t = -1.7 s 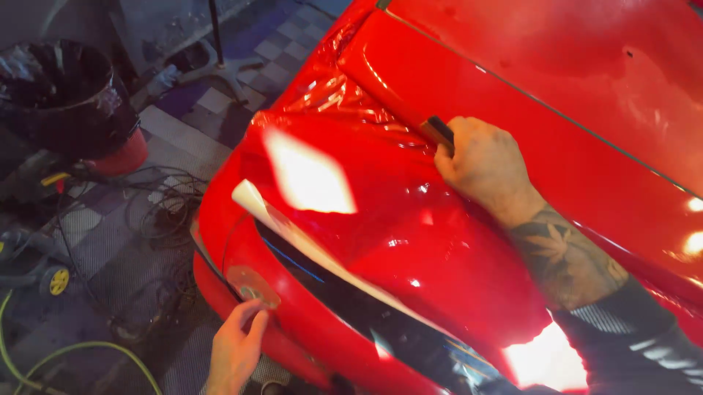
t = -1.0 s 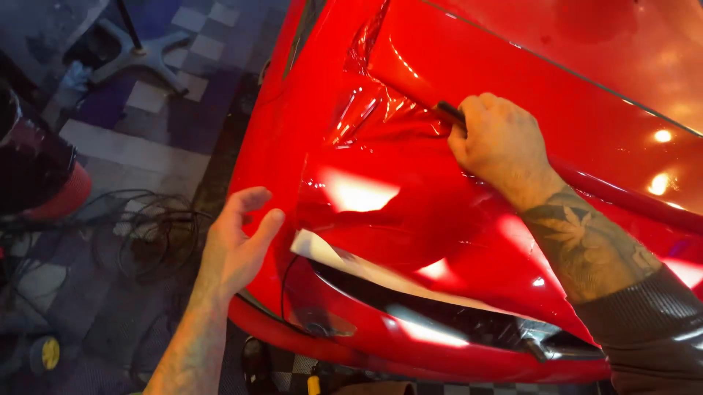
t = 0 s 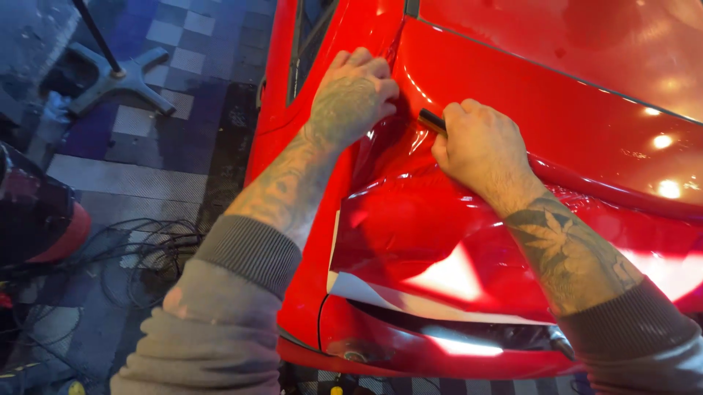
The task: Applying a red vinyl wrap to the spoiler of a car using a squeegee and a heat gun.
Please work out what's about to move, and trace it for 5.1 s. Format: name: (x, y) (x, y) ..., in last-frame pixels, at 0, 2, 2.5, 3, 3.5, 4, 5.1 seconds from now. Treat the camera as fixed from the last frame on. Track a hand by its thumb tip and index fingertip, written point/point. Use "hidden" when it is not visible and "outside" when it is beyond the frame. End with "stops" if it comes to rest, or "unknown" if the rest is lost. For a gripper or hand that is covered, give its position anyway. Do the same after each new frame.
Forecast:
gold squeegee with black edge: (433, 122) hidden (565, 102) stops
yellow Stanley heat gun: hidden hidden hidden hidden (440, 82) (454, 164) (542, 147)
red vinyl wrap sheet: (450, 214) (464, 231) (491, 254) (438, 232) (408, 230) (398, 233) (390, 156)
left hand: (389, 104)/(386, 92) (383, 104)/(375, 119) (369, 117)/(358, 130) (365, 119)/(353, 134) (362, 118)/(348, 134) (369, 114)/(349, 132) (345, 50)/(346, 29)

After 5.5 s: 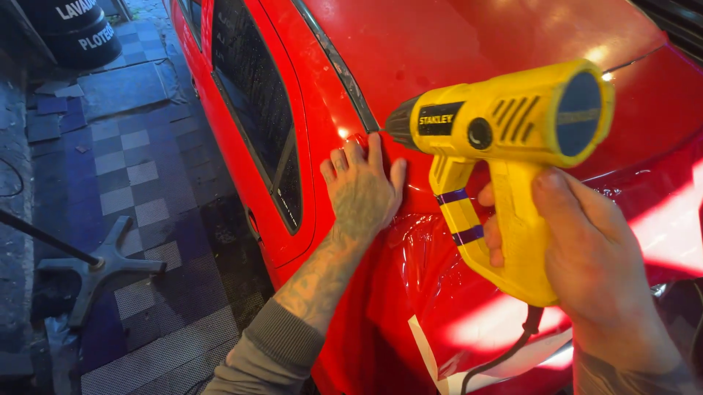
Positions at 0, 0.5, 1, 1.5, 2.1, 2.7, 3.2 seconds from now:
yellow Stanley heat gun: (507, 148) (588, 157) (526, 117) (459, 100) (489, 91) (471, 88) (512, 85)
red vinyl wrap sheet: (472, 285) (487, 268) (483, 268) (468, 264) (485, 254) (476, 251) (476, 251)
left hand: (404, 164)/(373, 135) (386, 157)/(356, 121) (365, 133)/(341, 104) (375, 182)/(362, 142) (356, 145)/(349, 117) (368, 161)/(373, 137) (387, 157)/(382, 131)
right hand: (552, 173)/(501, 174) (642, 190)/(570, 192) (586, 118)/(531, 136) (498, 83)/(463, 106) (542, 65)/(500, 101) (506, 62)/(478, 97) (548, 57)/(521, 92)

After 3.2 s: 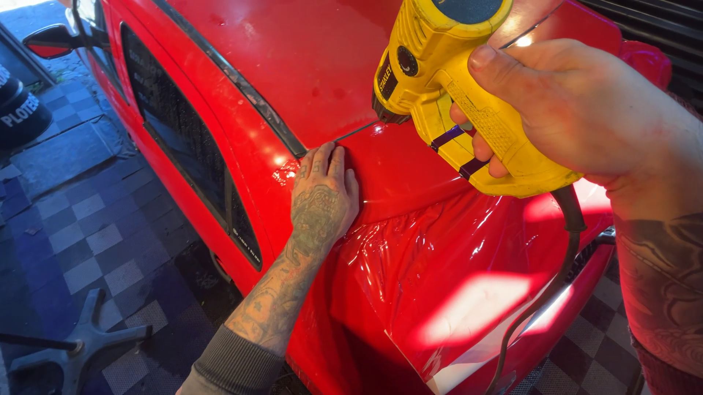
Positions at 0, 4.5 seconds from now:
yellow Stanley heat gun: (450, 88) (634, 34)
left hand: (349, 173)/(338, 147) (478, 128)/(465, 121)
right hand: (480, 55)/(462, 92) outside/(672, 39)

